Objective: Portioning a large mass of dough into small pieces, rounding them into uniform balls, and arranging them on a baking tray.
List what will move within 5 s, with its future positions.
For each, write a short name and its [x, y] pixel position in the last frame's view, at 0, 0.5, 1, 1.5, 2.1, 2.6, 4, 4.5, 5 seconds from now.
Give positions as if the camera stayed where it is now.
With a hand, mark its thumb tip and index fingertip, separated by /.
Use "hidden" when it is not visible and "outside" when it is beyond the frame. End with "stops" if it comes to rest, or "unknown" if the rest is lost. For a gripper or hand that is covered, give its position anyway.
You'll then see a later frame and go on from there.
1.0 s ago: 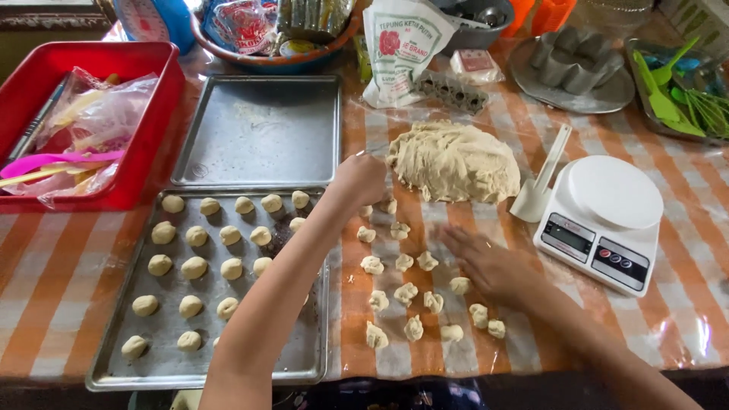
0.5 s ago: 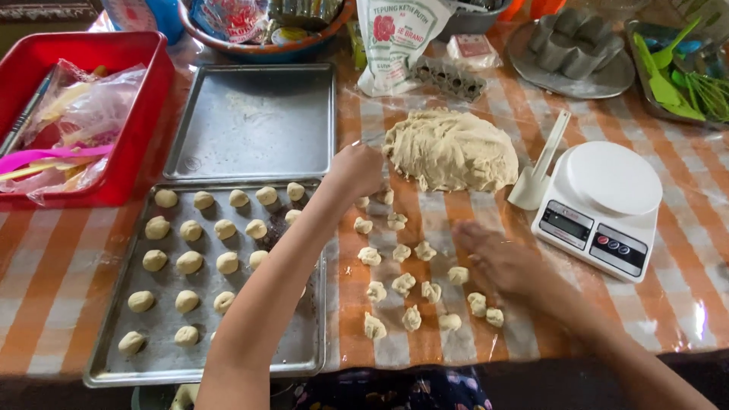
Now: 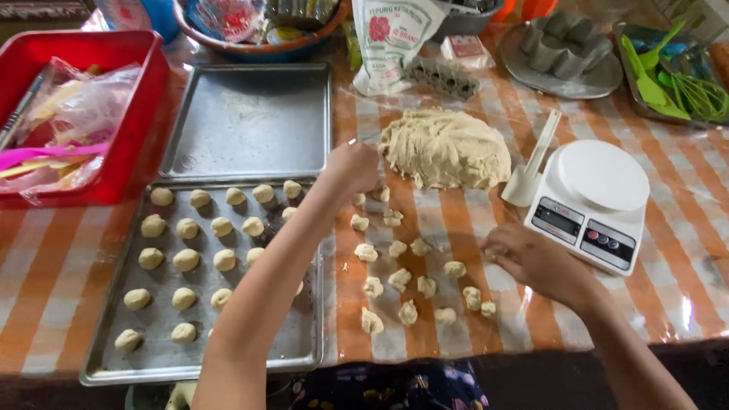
small dough ball: [493, 251] [422, 275] [345, 301] [263, 329] [265, 325] [265, 325] hidden hidden hidden
left hand: [370, 179]/[365, 173] [468, 220]/[490, 208] [332, 262]/[344, 252] [269, 343]/[263, 325] [383, 207]/[384, 204] [361, 187]/[363, 185] [371, 179]/[365, 176] stops
right hand: [487, 261]/[478, 247] [485, 203]/[468, 186] [478, 221]/[463, 198] [479, 225]/[462, 214] [430, 259]/[420, 245] [471, 250]/[446, 227] [460, 242]/[447, 214] [456, 260]/[439, 235] [476, 244]/[459, 215]

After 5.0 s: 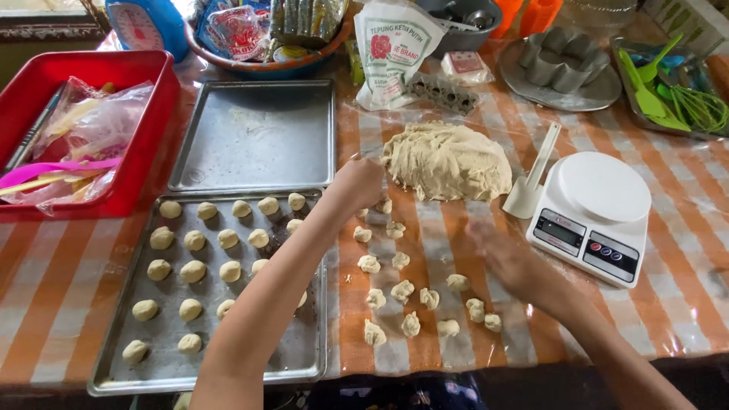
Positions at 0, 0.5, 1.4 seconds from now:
right hand: [478, 256]/[462, 227] [463, 242]/[451, 212] [444, 250]/[428, 230]

